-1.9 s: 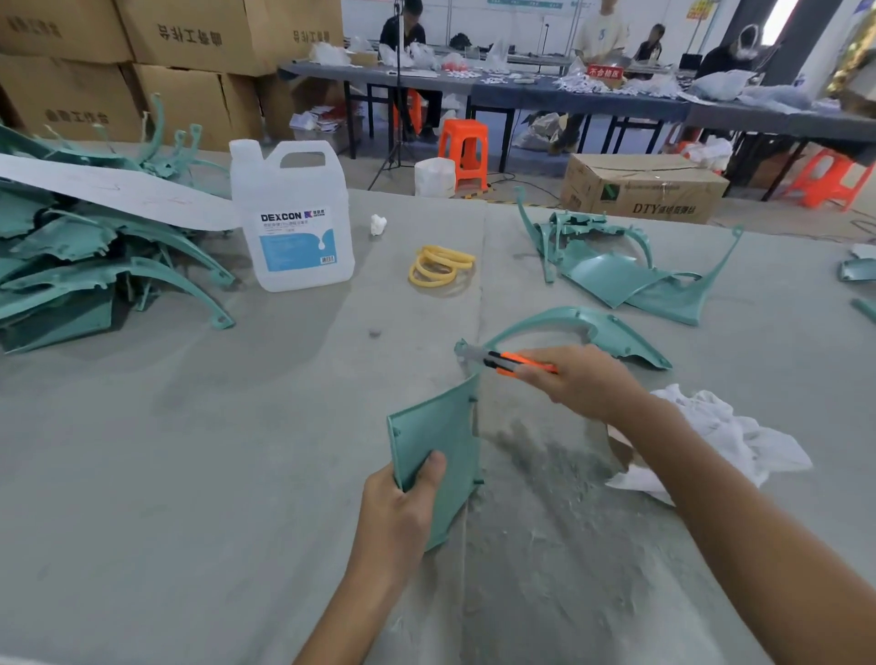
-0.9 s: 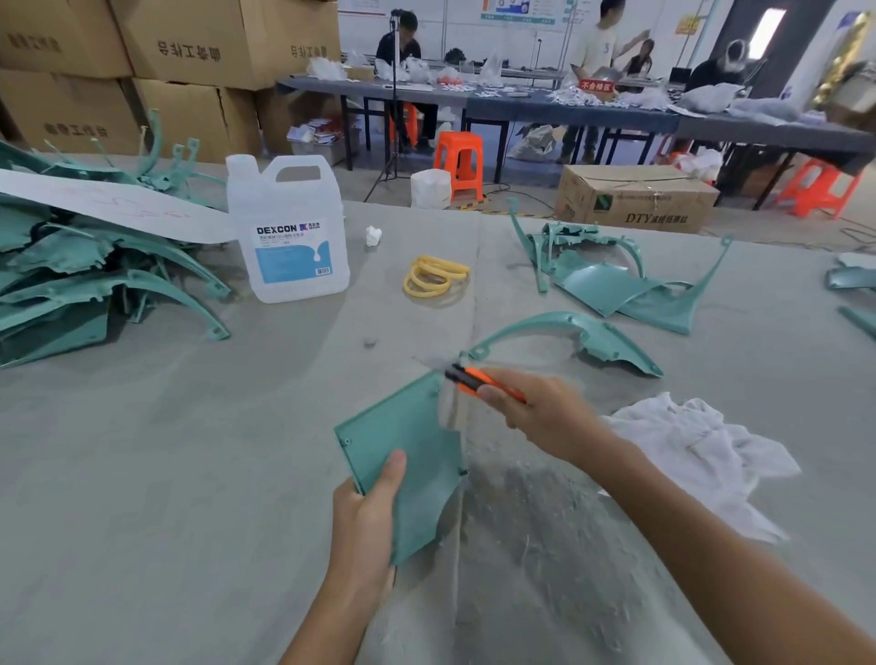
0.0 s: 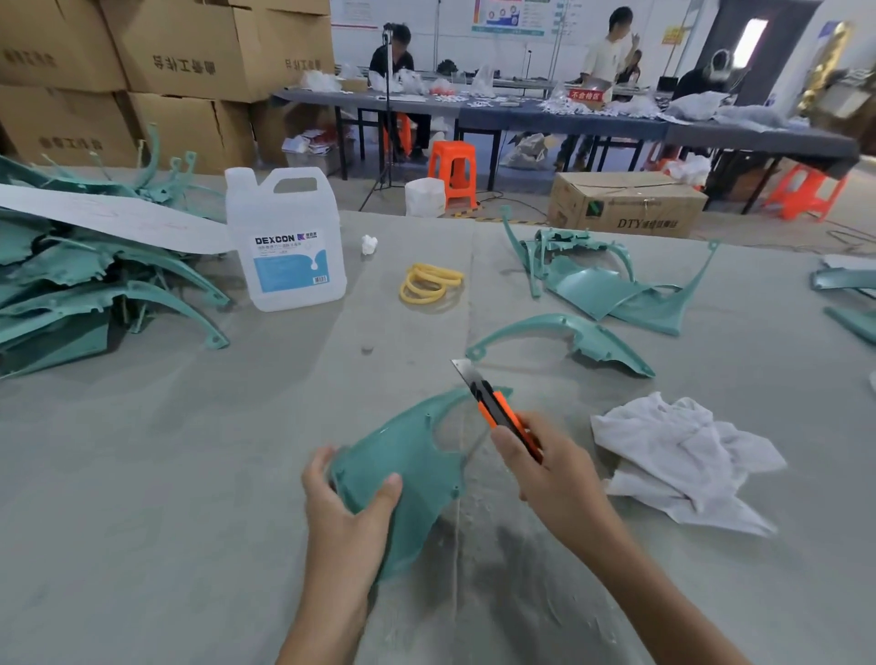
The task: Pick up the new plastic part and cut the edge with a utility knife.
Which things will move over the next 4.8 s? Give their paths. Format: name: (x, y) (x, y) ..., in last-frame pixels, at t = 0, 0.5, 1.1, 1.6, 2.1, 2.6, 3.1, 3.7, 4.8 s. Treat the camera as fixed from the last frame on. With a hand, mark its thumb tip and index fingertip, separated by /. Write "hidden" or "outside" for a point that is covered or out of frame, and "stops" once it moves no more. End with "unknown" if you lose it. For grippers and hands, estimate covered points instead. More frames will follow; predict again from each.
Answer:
teal plastic panel with curved arm: (404, 466) (413, 462) (373, 491) (410, 532) (413, 536) (408, 531) (409, 532) (408, 530) (400, 523)
orange and black utility knife: (500, 410) (551, 427) (508, 452) (493, 466) (468, 490) (502, 387) (463, 469) (488, 436) (588, 444)
left hand: (395, 475)/(343, 441) (455, 496)/(417, 416) (395, 467)/(368, 483) (394, 495)/(386, 456) (396, 490)/(386, 461) (441, 497)/(383, 457) (439, 497)/(382, 461) (441, 496)/(382, 460) (463, 422)/(447, 435)
right hand: (499, 430)/(500, 440) (557, 452)/(552, 441) (515, 470)/(512, 434) (509, 488)/(500, 448) (482, 505)/(478, 473) (525, 386)/(507, 370) (479, 470)/(470, 447) (504, 436)/(494, 419) (589, 463)/(582, 452)

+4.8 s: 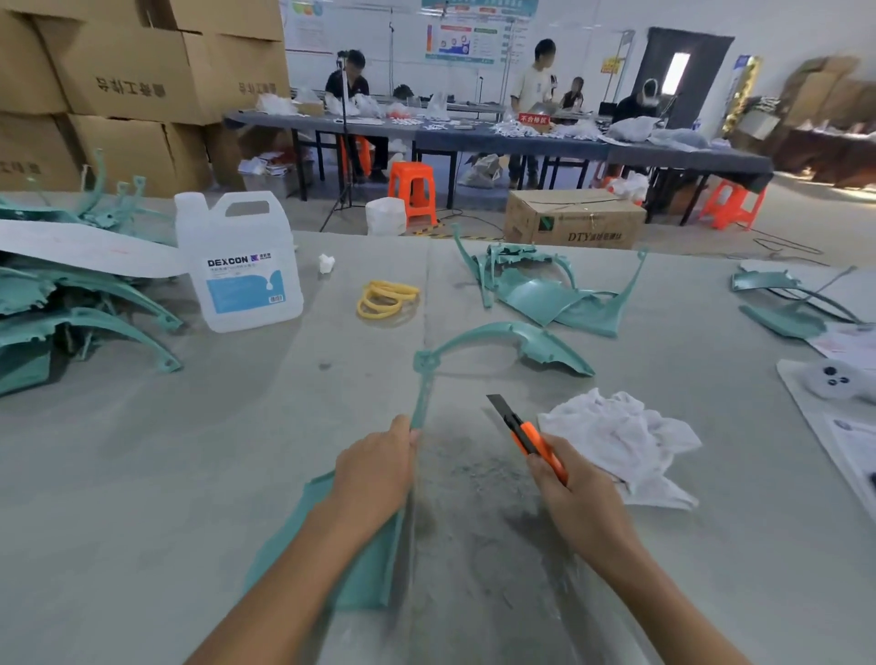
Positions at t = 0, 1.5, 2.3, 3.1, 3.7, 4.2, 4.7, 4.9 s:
teal plastic panel with curved arm: (359, 528) (270, 486) (274, 478) (274, 480) (265, 489) (354, 505) (420, 484) (423, 486)
orange and black utility knife: (531, 439) (474, 424) (476, 419) (439, 438) (483, 384) (499, 372) (468, 459) (466, 463)
left hand: (417, 427)/(403, 441) (370, 455)/(375, 448) (374, 455)/(374, 448) (372, 450)/(375, 443) (378, 479)/(376, 472) (351, 489)/(342, 456) (432, 535)/(394, 475) (437, 534)/(401, 484)
right hand: (533, 456)/(526, 446) (485, 432)/(474, 404) (490, 429)/(484, 405) (477, 462)/(440, 418) (459, 407)/(485, 417) (487, 403)/(507, 420) (477, 480)/(475, 464) (474, 480)/(473, 455)

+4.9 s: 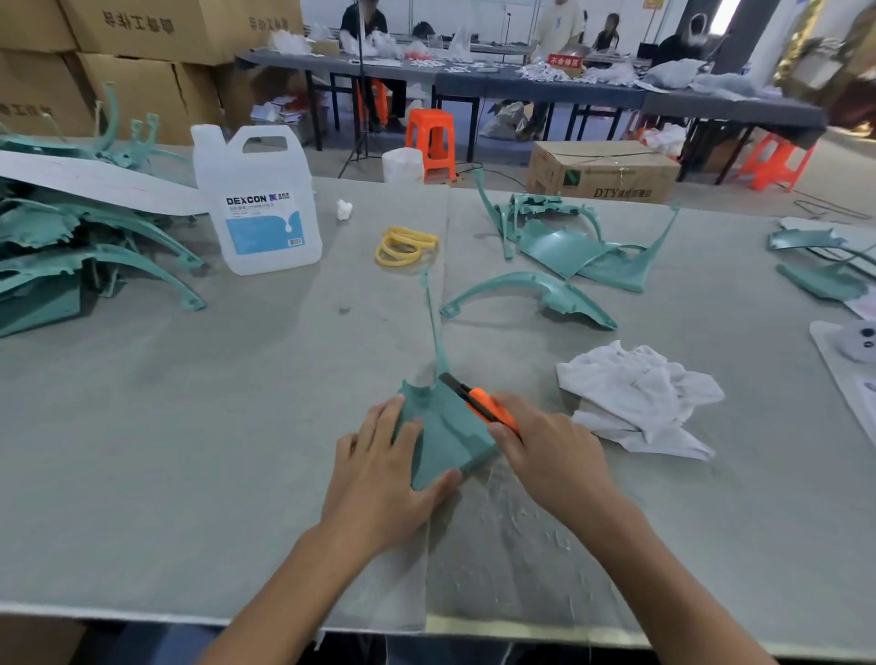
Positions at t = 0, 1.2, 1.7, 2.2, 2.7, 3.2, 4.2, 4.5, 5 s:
orange and black utility knife: (485, 404) (460, 408) (461, 393) (435, 403) (464, 402) (426, 412) (435, 405) (430, 405) (422, 421)
left hand: (453, 468)/(419, 423) (453, 466)/(418, 417) (455, 466)/(420, 421) (447, 472)/(420, 440) (454, 468)/(424, 438) (448, 470)/(431, 453) (451, 471)/(432, 453) (448, 470)/(432, 456) (443, 473)/(430, 473)
right hand: (492, 420)/(491, 398) (470, 417)/(460, 394) (472, 410)/(460, 401) (444, 415)/(447, 403) (470, 413)/(469, 400) (436, 424)/(426, 397) (444, 419)/(438, 402) (440, 419)/(434, 397) (430, 431)/(419, 403)

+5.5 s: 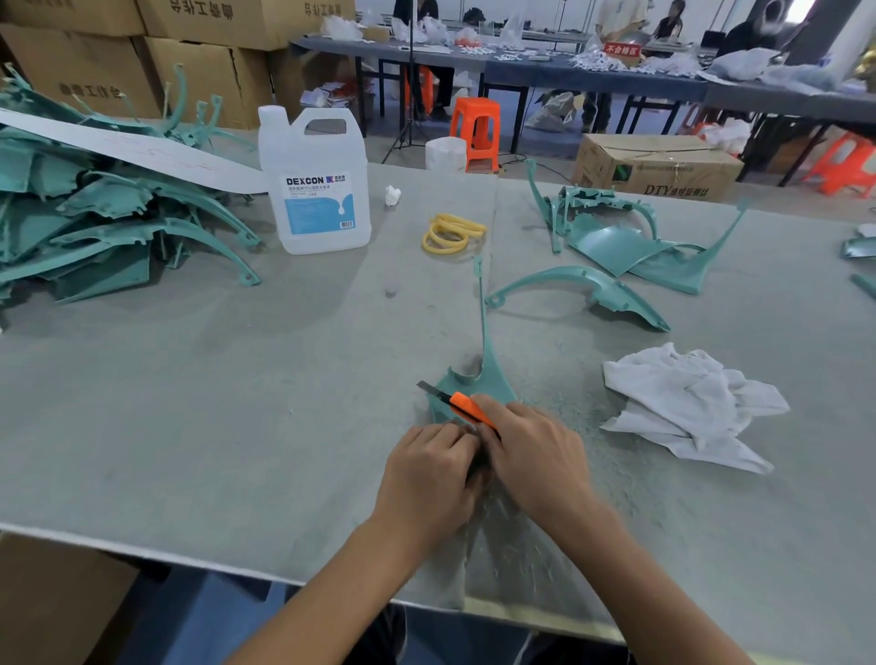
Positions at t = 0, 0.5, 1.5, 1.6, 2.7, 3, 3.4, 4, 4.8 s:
teal plastic panel with curved arm: (474, 411) (474, 408) (441, 329) (448, 336) (453, 373) (458, 378) (454, 387) (447, 370) (443, 365)
orange and black utility knife: (465, 407) (466, 406) (549, 412) (538, 412) (489, 418) (528, 403) (491, 428) (485, 416) (473, 405)
left hand: (481, 464)/(472, 461) (479, 468)/(473, 461) (413, 347)/(409, 354) (439, 359)/(433, 344) (426, 406)/(433, 377) (421, 433)/(439, 397) (429, 448)/(439, 412) (425, 395)/(429, 380) (424, 387)/(430, 374)
right hand: (475, 419)/(470, 395) (475, 418)/(474, 393) (548, 451)/(556, 412) (539, 449)/(546, 409) (496, 447)/(500, 400) (528, 431)/(544, 388) (501, 455)/(506, 409) (489, 445)/(501, 392) (472, 436)/(486, 389)

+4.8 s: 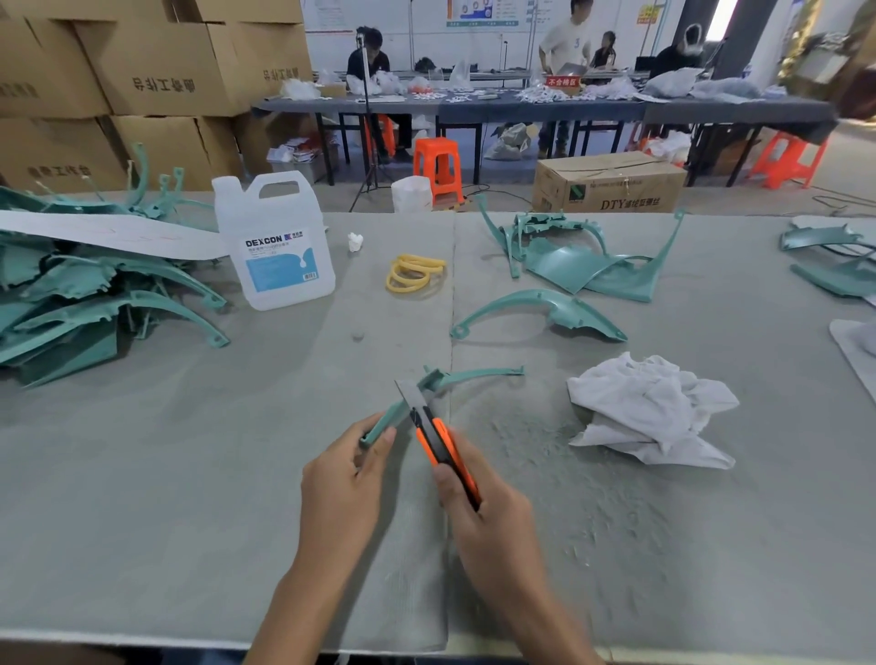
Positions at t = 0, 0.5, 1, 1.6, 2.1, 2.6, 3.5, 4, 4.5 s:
teal plastic panel with curved arm: (404, 404) (408, 405) (424, 423) (367, 395) (357, 389) (361, 388) (367, 395) (343, 390) (379, 408)
orange and black utility knife: (435, 440) (491, 414) (494, 421) (448, 462) (451, 467) (469, 458) (468, 464) (461, 467) (489, 447)
left hand: (387, 429)/(393, 415) (395, 440)/(397, 421) (379, 471)/(352, 448) (366, 413)/(371, 406) (359, 407)/(362, 403) (364, 403)/(367, 398) (374, 409)/(377, 401) (353, 402)/(352, 392) (377, 423)/(380, 411)
right hand: (437, 471)/(445, 423) (491, 437)/(491, 405) (445, 451)/(462, 449) (461, 485)/(468, 466) (463, 488)/(466, 471) (479, 481)/(484, 469) (478, 479)/(485, 480) (467, 488)/(480, 480) (492, 468)/(498, 471)

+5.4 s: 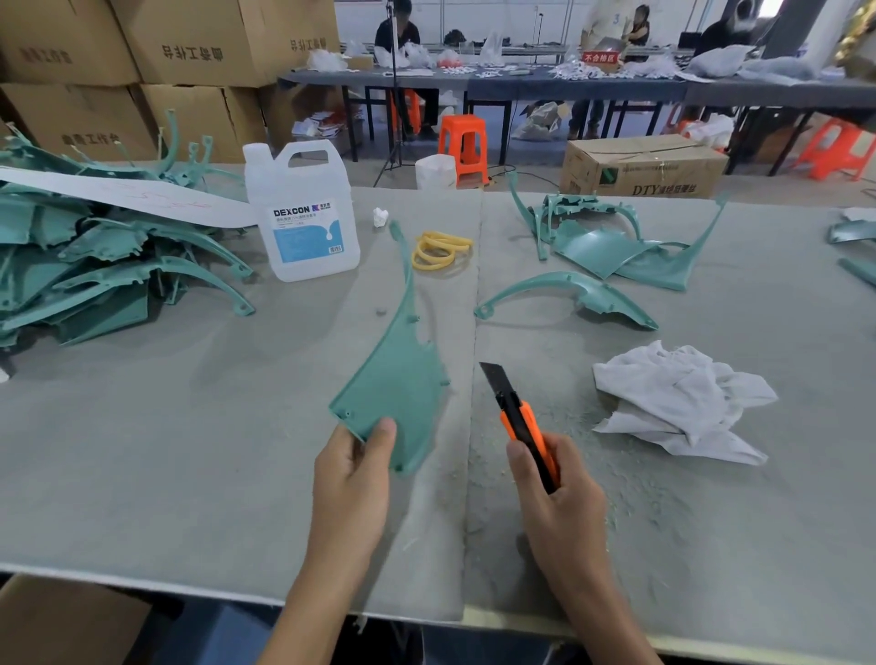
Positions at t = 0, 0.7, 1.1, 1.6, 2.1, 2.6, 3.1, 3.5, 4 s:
teal plastic panel with curved arm: (397, 381) (414, 402) (431, 445) (371, 378) (381, 385) (407, 429) (377, 370) (384, 389) (375, 379)
orange and black utility knife: (521, 425) (503, 423) (543, 404) (478, 461) (481, 463) (535, 430) (480, 472) (495, 462) (492, 467)
left hand: (381, 419)/(394, 415) (429, 440)/(412, 404) (408, 450)/(423, 447) (366, 398)/(370, 380) (371, 405)/(379, 392) (375, 459)/(393, 439) (365, 399)/(372, 384) (369, 416)/(376, 405) (360, 410)/(370, 399)
right hand: (519, 450)/(520, 451) (462, 456)/(487, 457) (514, 432)/(530, 431) (481, 475)/(491, 472) (491, 483)/(499, 464) (536, 460)/(534, 453) (490, 486)/(496, 468) (500, 485)/(504, 463) (501, 485)/(505, 467)

